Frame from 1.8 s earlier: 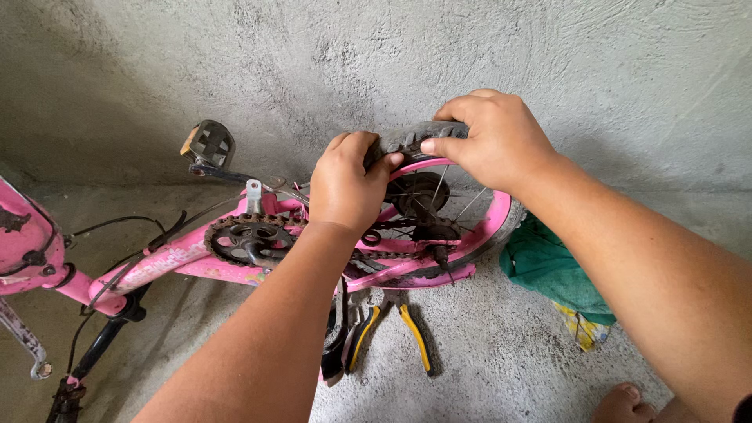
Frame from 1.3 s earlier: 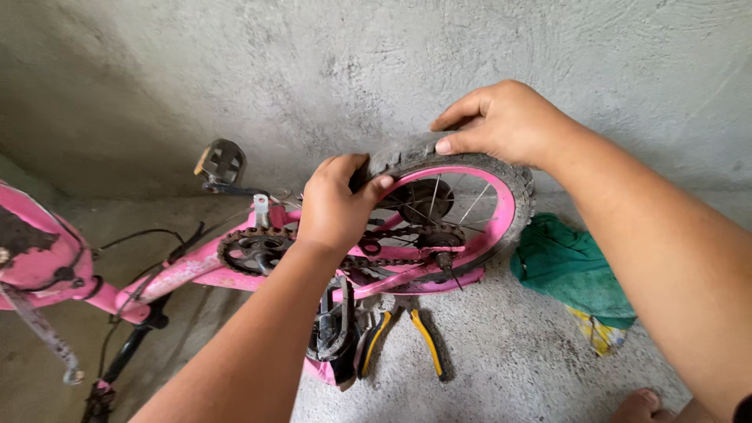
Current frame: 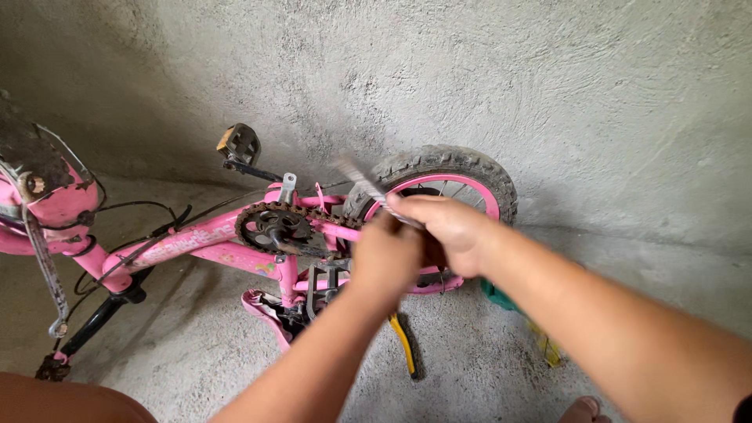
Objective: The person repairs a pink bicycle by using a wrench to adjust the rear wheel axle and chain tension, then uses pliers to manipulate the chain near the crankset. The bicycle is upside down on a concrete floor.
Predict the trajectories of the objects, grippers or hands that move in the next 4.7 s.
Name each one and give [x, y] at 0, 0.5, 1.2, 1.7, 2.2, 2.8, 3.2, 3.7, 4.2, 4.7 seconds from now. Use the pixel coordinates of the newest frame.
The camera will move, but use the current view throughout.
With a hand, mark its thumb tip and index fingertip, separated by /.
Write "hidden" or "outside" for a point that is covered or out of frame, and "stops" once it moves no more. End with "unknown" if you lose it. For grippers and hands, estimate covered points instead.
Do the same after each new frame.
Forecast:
silver combination wrench: [378, 196] [459, 175] [436, 157] [419, 147] [441, 181] [451, 208] [443, 201] [461, 170] [438, 164] [425, 158]
bicycle rear wheel with pink rim: [430, 206] [419, 219] [418, 219] [415, 219] [418, 218] [421, 216] [417, 211] [420, 214] stops
left hand: [413, 221]/[409, 216] [394, 178]/[366, 149] [394, 174]/[372, 176] [393, 175]/[373, 176] [395, 174]/[376, 179] [399, 178]/[376, 170] [399, 170]/[388, 148] [399, 177]/[387, 162] [400, 171]/[387, 169] [401, 173]/[389, 169]
right hand: [396, 206]/[390, 217] [502, 179]/[483, 166] [465, 144]/[459, 141] [433, 126]/[429, 129] [467, 202]/[468, 193] [461, 243]/[468, 214] [474, 210]/[461, 192] [480, 172]/[466, 159] [478, 170]/[455, 157] [460, 144]/[441, 143]

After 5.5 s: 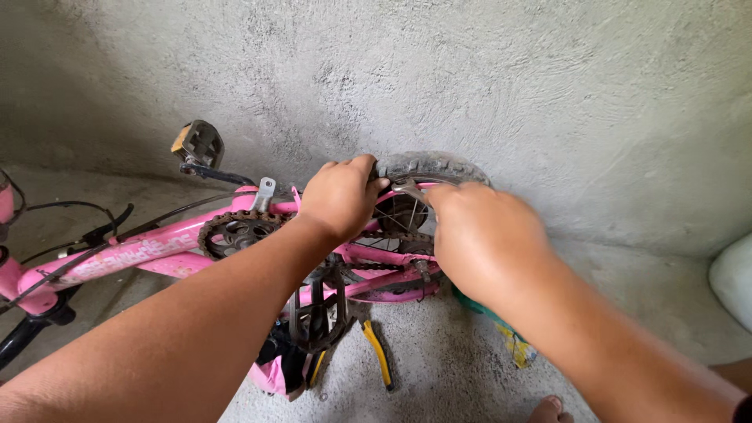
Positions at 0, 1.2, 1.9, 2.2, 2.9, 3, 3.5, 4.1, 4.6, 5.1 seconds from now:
silver combination wrench: [415, 192] [424, 216] [521, 146] [540, 147] [516, 214] [525, 217] [502, 179] [502, 194] [501, 197] [497, 184]
bicycle rear wheel with pink rim: [407, 226] [403, 230] [416, 227] [416, 226] [417, 225] [421, 225] [427, 225] [424, 226] [423, 226] [418, 227]
left hand: [384, 180]/[365, 179] [388, 185]/[369, 176] [369, 210]/[356, 186] [369, 209]/[356, 184] [377, 207]/[364, 172] [375, 216]/[351, 184] [408, 228]/[402, 155] [380, 246]/[371, 180] [364, 253]/[350, 183] [374, 291]/[357, 216]
right hand: [450, 223]/[440, 207] [466, 207]/[451, 196] [515, 197]/[512, 194] [522, 195]/[513, 199] [517, 239]/[510, 233] [523, 239]/[521, 227] [508, 214]/[499, 190] [507, 223]/[498, 205] [503, 230]/[499, 205] [499, 213]/[488, 196]

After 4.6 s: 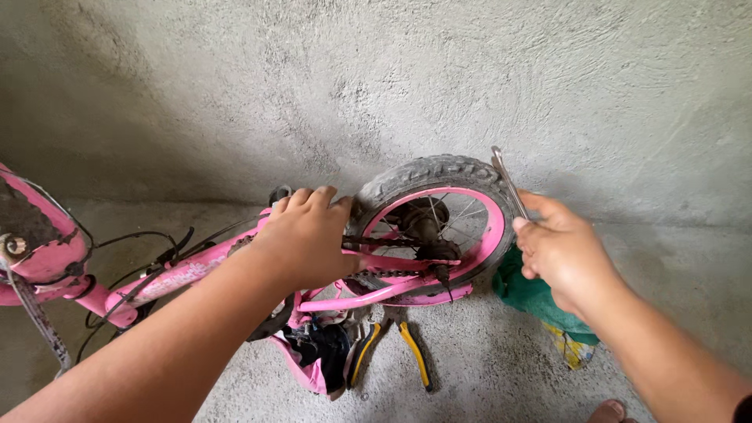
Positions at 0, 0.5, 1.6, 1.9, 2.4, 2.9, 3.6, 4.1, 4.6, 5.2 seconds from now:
silver combination wrench: [511, 190] [501, 178] [460, 171] [488, 173] [474, 175] [487, 179] [500, 180] [480, 166] [443, 189] [394, 254]
bicycle rear wheel with pink rim: [430, 230] [425, 232] [420, 232] [422, 231] [421, 232] [421, 231] [421, 228] [420, 229] [419, 229] [414, 236]
black bicycle pedal with orange reflector: [273, 320] [273, 320] [273, 320] [273, 320] [273, 320] [273, 320] [188, 308] [224, 294] [263, 301] [258, 312]
left hand: [361, 265]/[345, 199] [368, 304]/[351, 230] [357, 305]/[335, 228] [358, 310]/[334, 234] [358, 314]/[333, 235] [363, 319]/[345, 242] [206, 243]/[189, 261] [216, 256]/[232, 269] [261, 252]/[278, 256] [269, 248]/[278, 250]
right hand: [515, 227]/[512, 199] [506, 209]/[496, 192] [479, 207]/[468, 183] [495, 207]/[491, 185] [483, 217]/[483, 191] [494, 220]/[494, 193] [509, 216]/[510, 191] [491, 204]/[490, 179] [465, 230]/[453, 198] [423, 278]/[409, 263]

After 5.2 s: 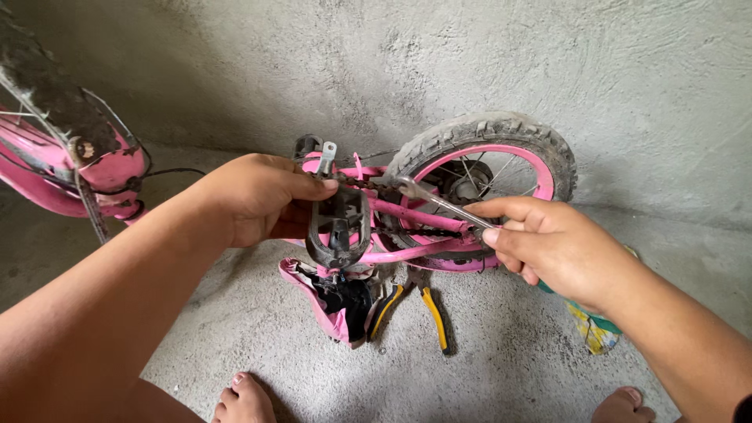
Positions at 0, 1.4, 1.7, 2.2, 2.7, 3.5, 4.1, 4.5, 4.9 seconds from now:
silver combination wrench: [449, 207] [462, 197] [460, 197] [444, 190] [383, 167] [404, 181] [292, 99] [293, 160] [285, 173]
black bicycle pedal with orange reflector: [338, 226] [292, 289] [269, 280] [240, 256] stops
left hand: [329, 185]/[335, 190] [300, 268]/[277, 283] [289, 248]/[251, 253] [291, 159]/[280, 156] [283, 159]/[285, 158] [286, 156]/[278, 139] [312, 109]/[320, 121] [300, 178]/[305, 185] [293, 180]/[297, 187]
right hand: [479, 231]/[462, 219] [495, 224]/[476, 209] [489, 222]/[475, 208] [473, 212]/[463, 196] [407, 154]/[395, 146] [431, 188]/[444, 187] [345, 135]/[339, 142] [385, 183]/[374, 183] [376, 185]/[368, 186]

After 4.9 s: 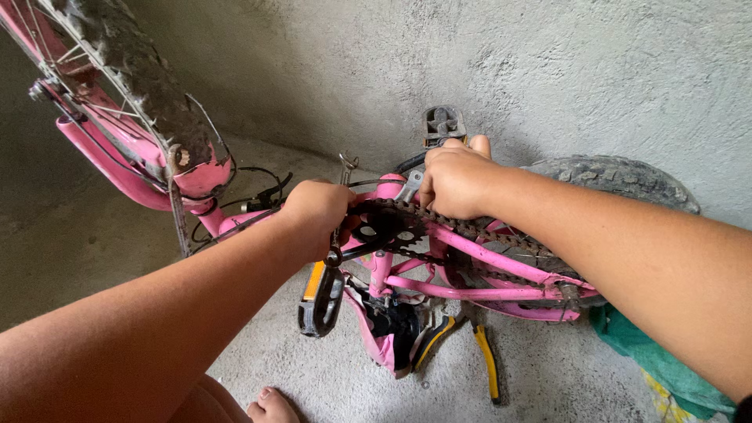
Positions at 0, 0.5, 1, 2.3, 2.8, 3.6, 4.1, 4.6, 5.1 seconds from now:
silver combination wrench: [344, 186] [353, 181] [355, 182] [364, 181] [363, 176] [362, 166] [358, 165] [370, 172] [363, 179]
bicycle rear wheel with pink rim: [546, 244] [546, 244] [546, 244] [546, 244] [563, 241] [576, 256] [555, 236] [574, 261] [550, 241]
left hand: [351, 195]/[355, 202] [361, 197]/[365, 201] [357, 199]/[363, 203] [364, 192]/[367, 205] [359, 185]/[359, 192] [360, 170]/[361, 172] [359, 165]/[358, 165] [371, 175]/[371, 176] [368, 173]/[368, 176]
right hand: [439, 212]/[429, 212] [445, 209]/[434, 202] [436, 196]/[437, 188] [440, 183]/[440, 171] [587, 153]/[568, 151] [586, 202]/[604, 142] [697, 259]/[672, 273] [559, 216]/[593, 155] [650, 287]/[658, 284]

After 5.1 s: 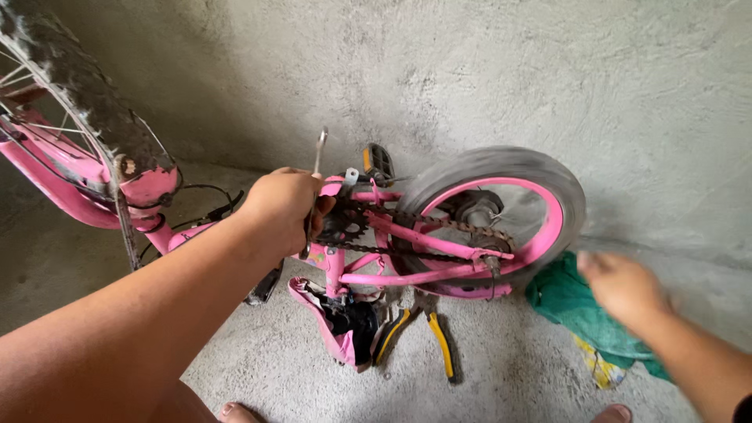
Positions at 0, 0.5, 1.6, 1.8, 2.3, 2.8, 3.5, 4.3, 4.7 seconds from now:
silver combination wrench: [316, 182] [292, 183] [402, 242] [415, 228] [489, 199] [456, 213] [454, 239] [490, 238] [478, 239]
black bicycle pedal with orange reflector: [264, 284] [264, 284] [264, 284] [264, 285] [264, 286] [274, 260] [265, 271] [267, 299] [266, 300]
left hand: [320, 176]/[320, 179] [291, 168]/[296, 175] [400, 236]/[403, 243] [378, 209]/[373, 197] [308, 248]/[289, 262] [320, 218]/[305, 235] [310, 235]/[274, 241] [308, 275]/[272, 278] [305, 277]/[276, 277]
right hand: [577, 252]/[586, 250] [523, 258]/[510, 280] [403, 300]/[393, 303] [423, 282]/[414, 281] [492, 235]/[480, 239] [472, 262]/[476, 264] [478, 279]/[488, 277] [521, 260]/[531, 258] [499, 276]/[500, 289]

